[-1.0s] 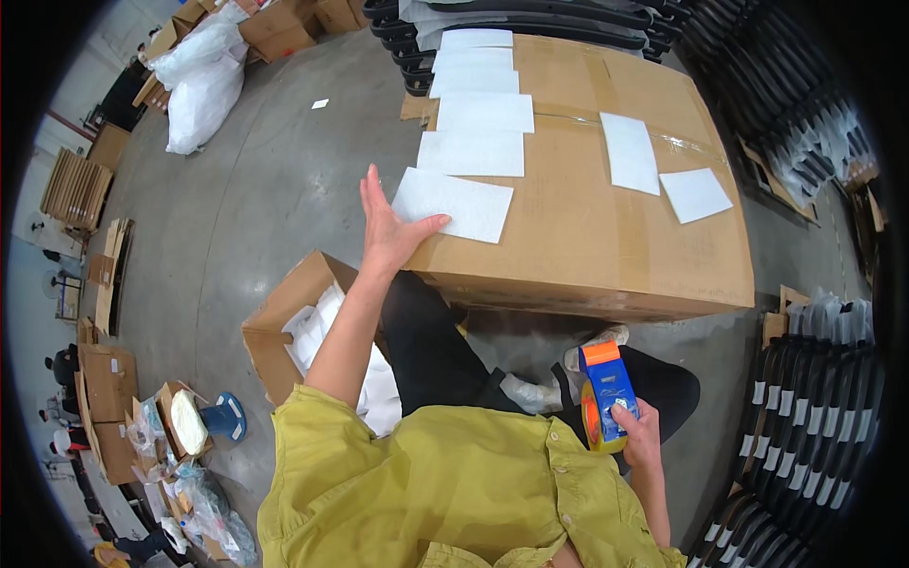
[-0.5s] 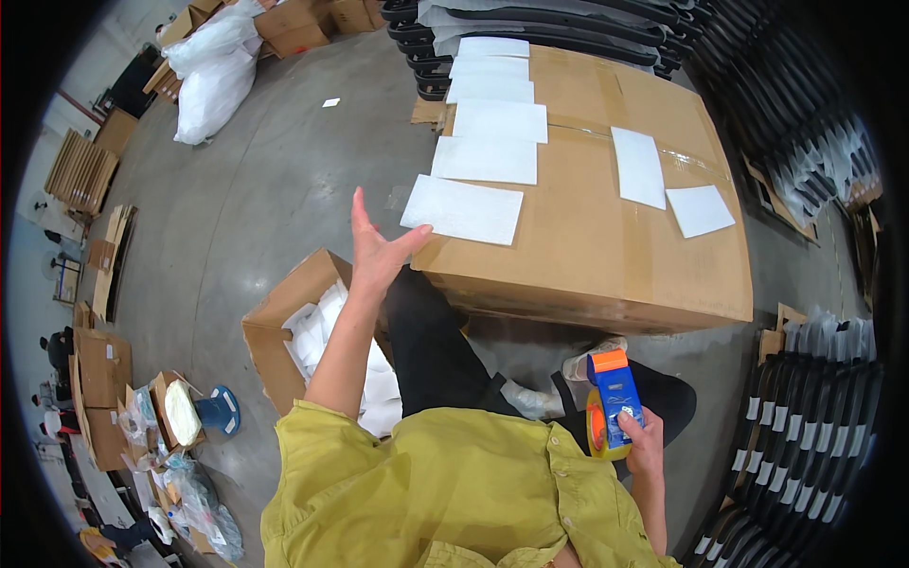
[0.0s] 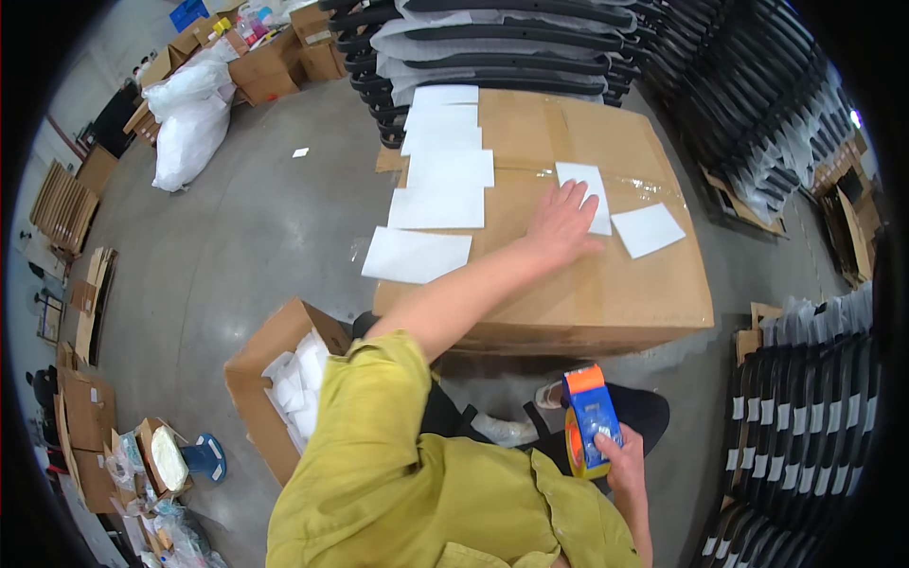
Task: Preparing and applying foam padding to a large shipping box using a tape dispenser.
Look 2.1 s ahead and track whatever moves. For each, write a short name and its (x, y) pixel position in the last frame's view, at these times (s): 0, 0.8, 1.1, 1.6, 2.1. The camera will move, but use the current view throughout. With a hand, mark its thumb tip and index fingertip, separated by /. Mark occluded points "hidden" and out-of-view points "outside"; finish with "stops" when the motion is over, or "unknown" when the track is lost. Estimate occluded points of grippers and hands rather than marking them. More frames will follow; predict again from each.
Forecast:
blue and orange tape dispenser: (589, 419) (604, 442) (593, 448) (583, 418) (585, 412)
white foam sheet: (584, 197) (570, 283) stops
left hand: (595, 232)/(591, 197) (600, 365)/(592, 354) (599, 388)/(590, 400) (584, 347)/(572, 354) (584, 332)/(578, 344)
right hand: (598, 436)/(594, 430) (606, 490)/(607, 467) (594, 498)/(603, 473) (581, 469)/(586, 451) (584, 461)/(585, 439)

